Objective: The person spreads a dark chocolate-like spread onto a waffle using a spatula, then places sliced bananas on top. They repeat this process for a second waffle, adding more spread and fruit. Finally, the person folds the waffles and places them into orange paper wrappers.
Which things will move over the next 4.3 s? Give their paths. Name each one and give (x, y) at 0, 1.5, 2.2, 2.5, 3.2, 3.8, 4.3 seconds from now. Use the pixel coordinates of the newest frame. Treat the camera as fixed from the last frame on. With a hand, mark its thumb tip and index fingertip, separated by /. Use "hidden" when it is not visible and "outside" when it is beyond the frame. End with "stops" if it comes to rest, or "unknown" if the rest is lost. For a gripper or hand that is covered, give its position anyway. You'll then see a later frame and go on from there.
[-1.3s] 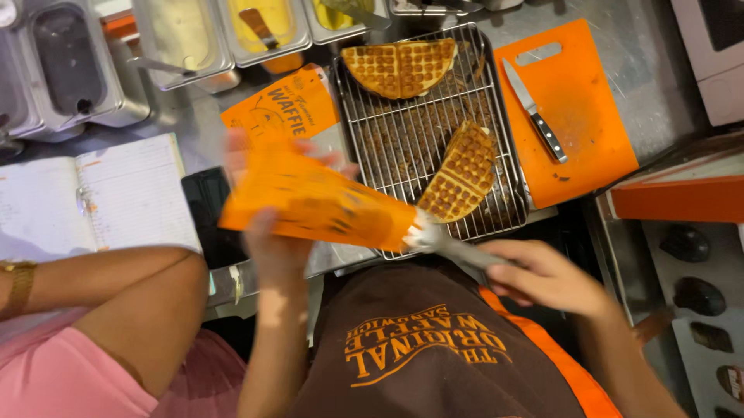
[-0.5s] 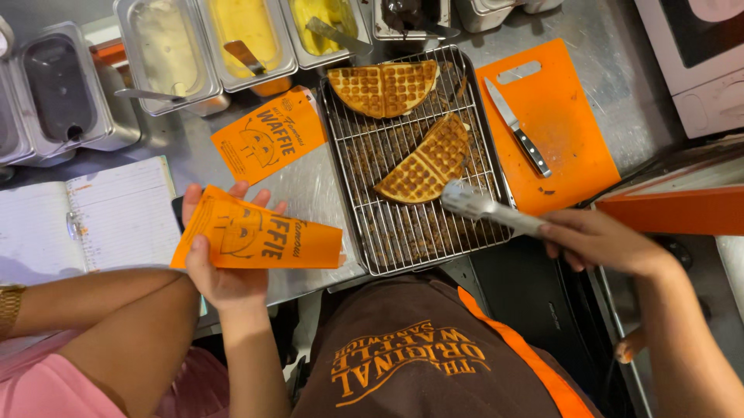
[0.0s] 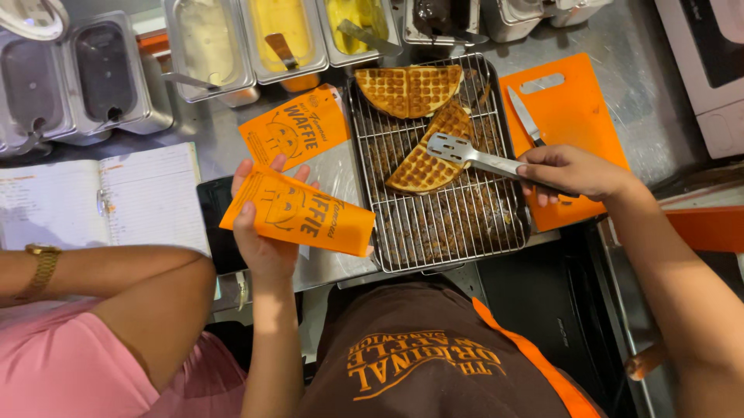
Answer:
metal tongs: (494, 164) (449, 217) (457, 238) (466, 248) (485, 221) (506, 146) (504, 130)
orange paper waffle wrapper: (300, 214) (358, 172) (354, 177) (352, 218) (383, 211) (384, 204) (386, 203)
folded half-moon waffle: (434, 151) (440, 148) (429, 208) (434, 219) (445, 188) (437, 193) (437, 193)
left hand: (246, 207)/(249, 162) (363, 179)/(359, 158) (339, 182)/(347, 168) (306, 177)/(323, 163) (359, 208)/(362, 188) (344, 174)/(333, 177) (305, 163)/(301, 162)
right hand: (522, 171)/(525, 189) (462, 246)/(451, 244) (482, 258)/(478, 269) (496, 264)/(486, 265) (512, 234)/(507, 242) (538, 145)/(530, 161) (536, 132)/(538, 156)

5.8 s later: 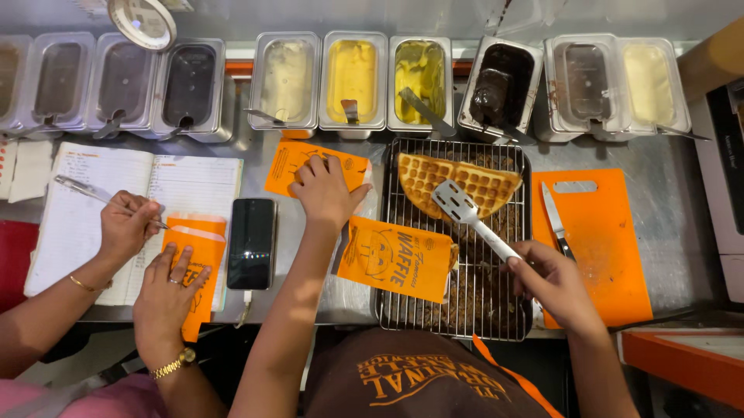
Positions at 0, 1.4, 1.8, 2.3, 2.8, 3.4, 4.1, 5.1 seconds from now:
metal tongs: (486, 235) (496, 270) (485, 306) (480, 316) (470, 334) (469, 328) (553, 272) (524, 248)
orange paper waffle wrapper: (395, 258) (395, 258) (395, 258) (395, 258) (395, 258) (391, 280) (386, 303) (400, 302)
orange paper waffle wrapper: (314, 171) (323, 182) (360, 231) (376, 222) (415, 261) (408, 273) (416, 271) (418, 276)
folded half-moon waffle: (457, 187) (477, 213) (464, 255) (465, 265) (479, 263) (461, 265) (466, 265) (433, 262)
left hand: (366, 189)/(331, 165) (326, 195)/(324, 196) (394, 241)/(392, 244) (419, 267)/(413, 262) (468, 297)/(462, 287) (427, 261)/(428, 228) (422, 295)/(434, 232) (409, 299)/(427, 254)
right hand: (515, 263)/(505, 256) (519, 307)/(510, 294) (512, 346)/(506, 330) (506, 354)/(498, 339) (474, 346)/(468, 337) (482, 340)/(477, 345) (569, 307)/(580, 289) (441, 334)/(460, 289)

